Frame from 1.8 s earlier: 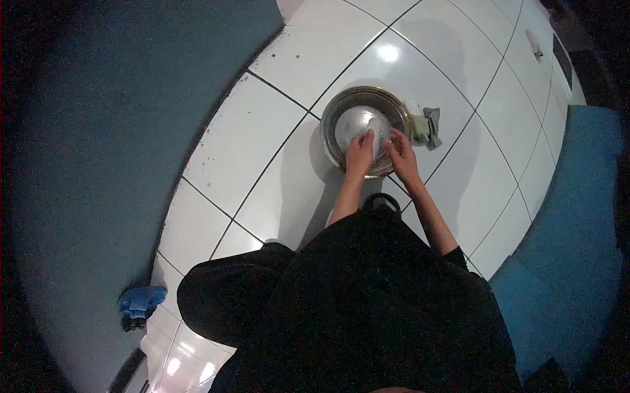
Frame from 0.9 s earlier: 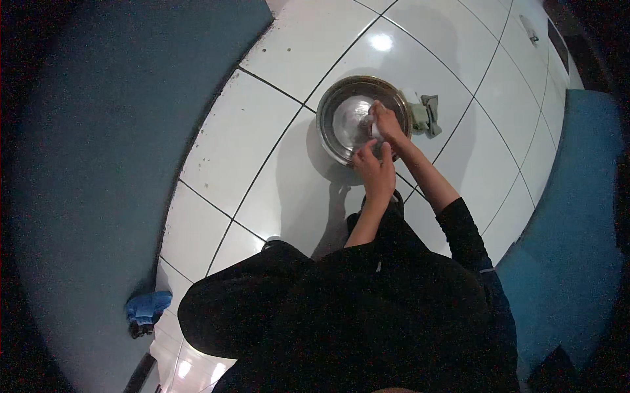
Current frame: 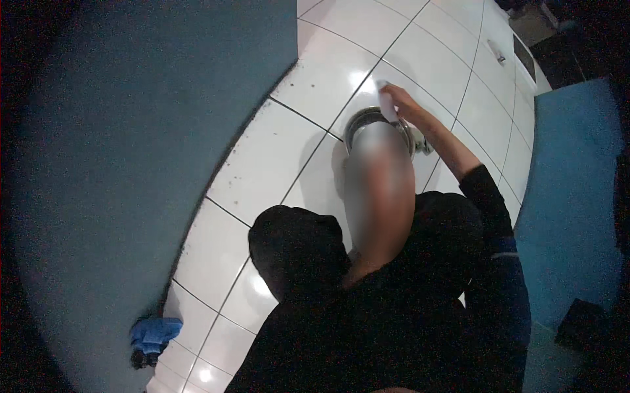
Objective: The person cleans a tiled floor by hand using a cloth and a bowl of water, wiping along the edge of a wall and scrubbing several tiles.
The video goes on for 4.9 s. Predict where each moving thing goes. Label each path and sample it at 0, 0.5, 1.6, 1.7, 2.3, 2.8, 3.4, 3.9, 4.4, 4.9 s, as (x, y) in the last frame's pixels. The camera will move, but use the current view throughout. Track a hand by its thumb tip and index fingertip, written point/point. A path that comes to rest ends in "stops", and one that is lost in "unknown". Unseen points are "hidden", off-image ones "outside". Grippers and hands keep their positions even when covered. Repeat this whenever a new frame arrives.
white folded cloth: (387, 103) (314, 99) (316, 98) (316, 91) (312, 80) (327, 64) (289, 94) (299, 77) (294, 82) (293, 96)
left hand: (408, 166)/(391, 147) (206, 271)/(199, 250) (261, 207)/(251, 199) (262, 206)/(252, 199) (263, 203)/(257, 199) (263, 202)/(257, 199) (269, 194)/(261, 190) (269, 205)/(254, 195) (266, 206)/(254, 202) (266, 203)/(256, 196)
right hand: (380, 90)/(379, 90) (316, 111)/(310, 96) (319, 97)/(315, 92) (319, 93)/(315, 88) (317, 88)/(318, 83) (327, 70)/(326, 64) (297, 98)/(291, 90) (304, 85)/(300, 73) (297, 93)/(294, 81) (300, 98)/(293, 86)

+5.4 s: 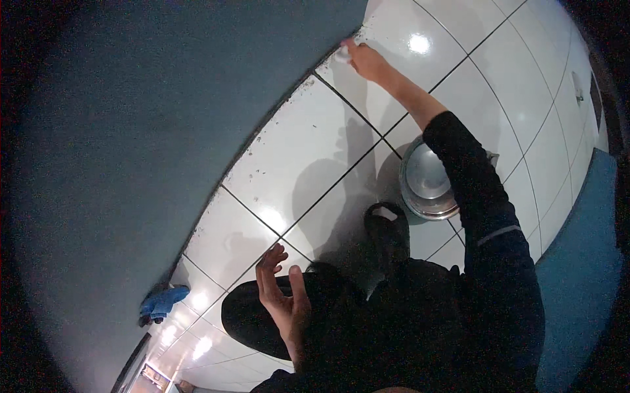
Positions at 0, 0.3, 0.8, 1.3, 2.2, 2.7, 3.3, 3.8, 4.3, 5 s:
white folded cloth: (343, 53) (335, 73) (334, 56) (369, 33) (377, 32) (356, 49) (272, 126) (290, 102) (322, 71) (287, 103)
left hand: (291, 265)/(278, 248) (288, 270)/(274, 254) (277, 279)/(264, 265) (294, 265)/(286, 256) (294, 254)/(283, 240) (300, 255)/(290, 241) (283, 280)/(269, 264) (205, 338)/(196, 323) (232, 336)/(226, 319) (237, 342)/(225, 323)
right hand: (349, 65)/(343, 46) (345, 76)/(340, 62) (348, 61)/(347, 49) (368, 43)/(369, 35) (377, 42)/(380, 32) (356, 63)/(355, 53) (284, 132)/(281, 121) (305, 111)/(301, 98) (321, 87)/(323, 77) (292, 114)/(290, 109)

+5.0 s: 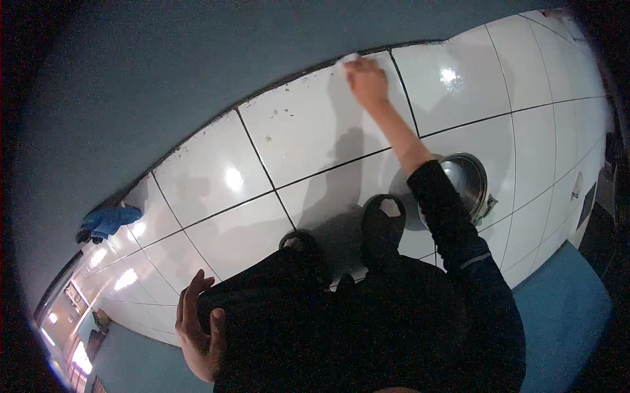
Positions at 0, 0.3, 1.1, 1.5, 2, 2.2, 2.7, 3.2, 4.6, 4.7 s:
white folded cloth: (348, 63) (361, 61) (325, 75) (392, 58) (290, 82) (380, 58) (273, 90) (401, 54) (493, 125) (482, 124)
left hand: (220, 304)/(200, 272) (215, 299)/(194, 273) (227, 290)/(206, 262) (234, 279)/(215, 247) (233, 276)/(213, 247) (235, 288)/(216, 255) (217, 314)/(195, 285) (173, 304)/(169, 281) (345, 129)/(371, 86) (412, 162)/(434, 119)
right hand: (346, 75)/(347, 69) (359, 72)/(361, 65) (323, 86)/(326, 80) (382, 67)/(384, 63) (297, 95)/(295, 89) (376, 68)/(376, 63) (274, 102)/(274, 95) (391, 58)/(392, 54) (507, 121)/(492, 112) (491, 119)/(479, 117)

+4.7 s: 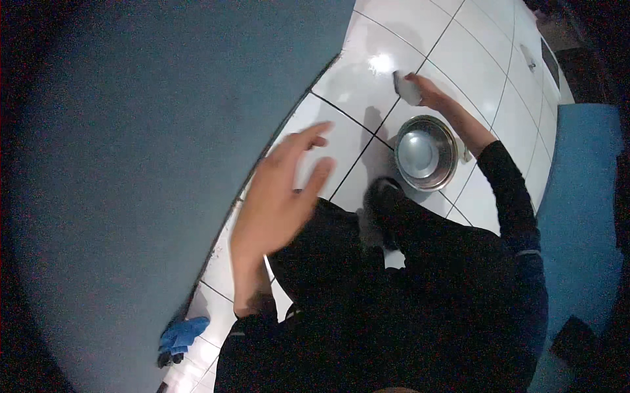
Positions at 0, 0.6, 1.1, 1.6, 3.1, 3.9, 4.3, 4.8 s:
white folded cloth: (407, 87) (360, 60) (326, 90) (327, 114) (351, 129) stops
pale green scrubbing cloth: hidden hidden (453, 122) (453, 122) (458, 143) (436, 156) (444, 147) (397, 91)
left hand: (330, 161)/(330, 130) (382, 205)/(366, 193) (380, 183)/(364, 175) (365, 181)/(350, 171) (382, 199)/(371, 179) (385, 198)/(374, 176) (386, 194)/(374, 174) (364, 176)/(349, 160)
right hand: (408, 78)/(401, 84) (356, 70)/(358, 53) (336, 100)/(323, 85) (336, 120)/(325, 105) (453, 148)/(465, 140) (436, 169)/(444, 152) (453, 150)/(450, 148) (406, 89)/(394, 95)

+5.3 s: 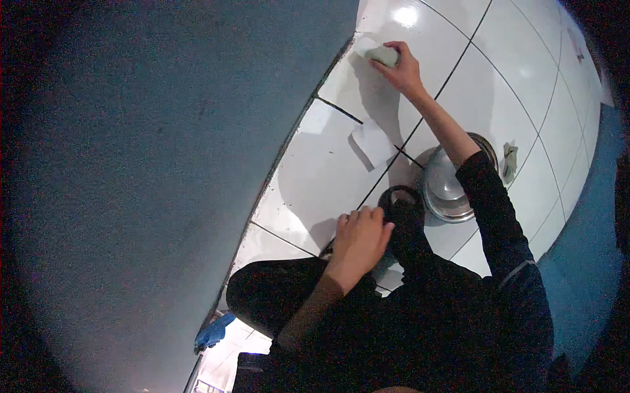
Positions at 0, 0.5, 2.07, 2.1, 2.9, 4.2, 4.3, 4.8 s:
pale green scrubbing cloth: (380, 54) (371, 55) (365, 52) (364, 49) (360, 52) (350, 103) (357, 91) (349, 93)
left hand: (390, 226)/(377, 211) (432, 259)/(421, 239) (425, 258)/(414, 231) (425, 257)/(414, 231) (422, 257)/(411, 230) (404, 233)/(389, 212) (400, 230)/(385, 211) (398, 231)/(383, 213)
right hand: (374, 60)/(391, 46) (368, 64)/(377, 47) (368, 58)/(371, 41) (368, 55)/(371, 39) (368, 59)/(372, 37) (356, 100)/(357, 78) (356, 98)/(359, 77) (355, 102)/(352, 79)

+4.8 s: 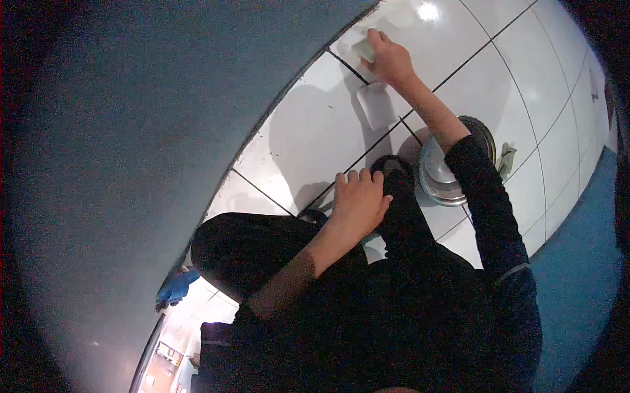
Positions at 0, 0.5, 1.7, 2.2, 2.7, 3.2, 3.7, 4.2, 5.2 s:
white folded cloth: (377, 105) (377, 105) (380, 104) (340, 130) (338, 129) (340, 130) (337, 131) (337, 130) (332, 131)
pale green scrubbing cloth: (364, 48) (387, 52) (418, 77) (385, 66) (388, 61) (381, 57) (385, 60) (388, 71) (383, 87)
left hand: (388, 198)/(375, 177) (386, 200)/(373, 180) (389, 130)/(385, 98) (365, 146)/(347, 119) (366, 146)/(348, 120) stops
right hand: (363, 64)/(366, 41) (379, 67)/(386, 44) (413, 83)/(427, 65) (384, 81)/(383, 60) (384, 77)/(386, 56) (378, 73)/(379, 52) (379, 74)/(381, 52) (382, 83)/(384, 60) (387, 99)/(383, 77)

